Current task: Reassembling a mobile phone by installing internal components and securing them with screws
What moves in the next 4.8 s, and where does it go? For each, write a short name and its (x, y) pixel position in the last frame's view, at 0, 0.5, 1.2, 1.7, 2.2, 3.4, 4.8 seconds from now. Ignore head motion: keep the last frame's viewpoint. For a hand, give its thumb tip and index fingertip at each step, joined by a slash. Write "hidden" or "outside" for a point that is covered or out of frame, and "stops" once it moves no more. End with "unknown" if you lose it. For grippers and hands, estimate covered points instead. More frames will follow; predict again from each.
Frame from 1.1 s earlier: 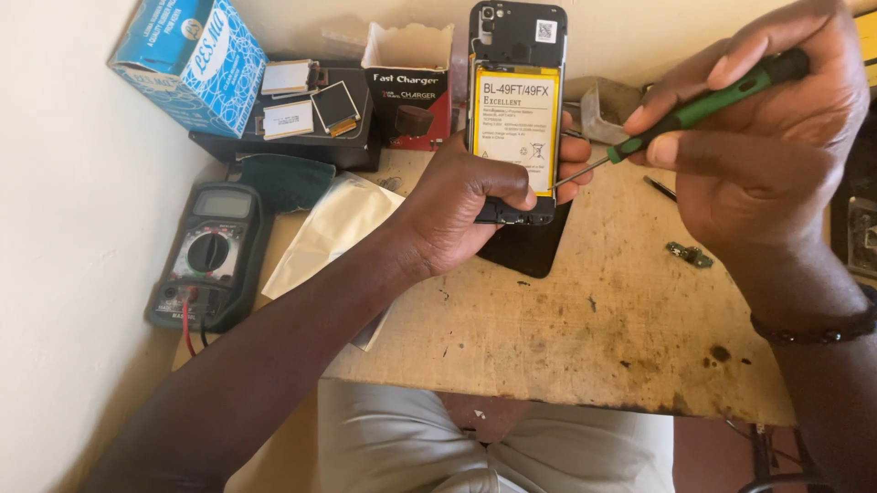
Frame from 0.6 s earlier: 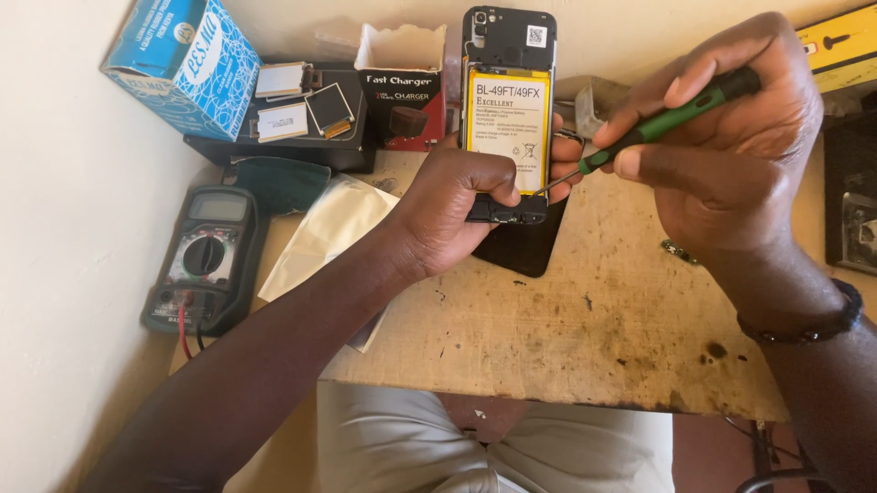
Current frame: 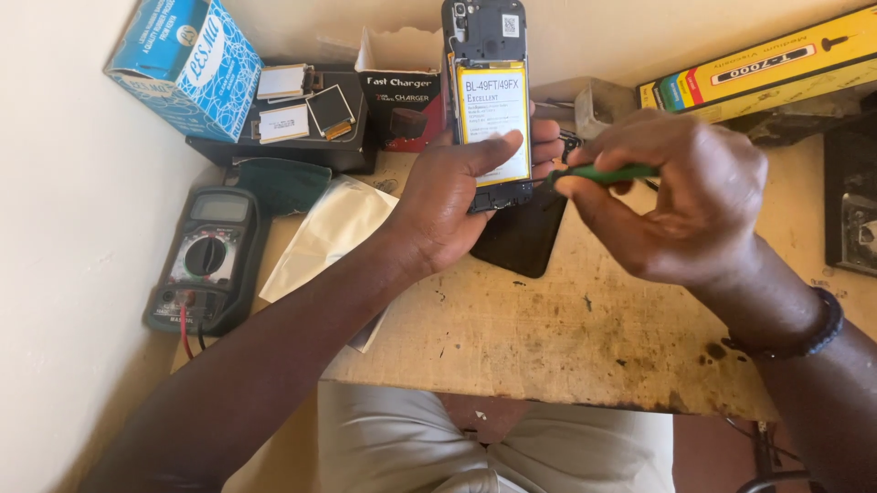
opened phone with yellow-edged battery: (491, 103) (475, 91) (467, 88) (472, 89) (469, 87) (489, 109) (475, 97)
green and black screwdriver: (603, 174) (595, 156) (596, 163) (597, 153) (640, 108) (656, 138) (622, 156)
left hand: (520, 139)/(543, 120) (492, 103)/(520, 94) (485, 103)/(511, 90) (489, 103)/(515, 90) (502, 113)/(520, 96) (522, 133)/(546, 115) (512, 122)/(521, 103)
right hand: (563, 169)/(605, 163) (556, 169)/(580, 115) (556, 160)/(578, 153) (572, 154)/(584, 136) (603, 101)/(641, 95) (652, 133)/(700, 105) (578, 160)/(625, 154)

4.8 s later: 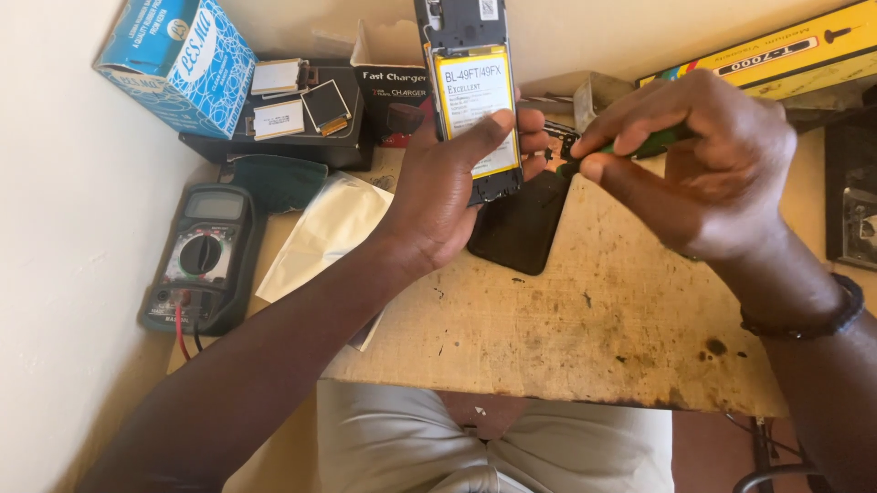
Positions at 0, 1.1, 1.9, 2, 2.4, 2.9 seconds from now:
opened phone with yellow-edged battery: (471, 90) (455, 75) (459, 78) stops
green and black screwdriver: (621, 149) (602, 154) (601, 156) (600, 156) (606, 153) (622, 138)
left hand: (509, 116)/(518, 96) (491, 94)/(508, 83) stops
right hand: (576, 154)/(624, 148) (582, 148)/(594, 147) (579, 162)/(594, 125) (571, 156)/(594, 135) (589, 157)/(599, 126) (584, 144)/(639, 95)

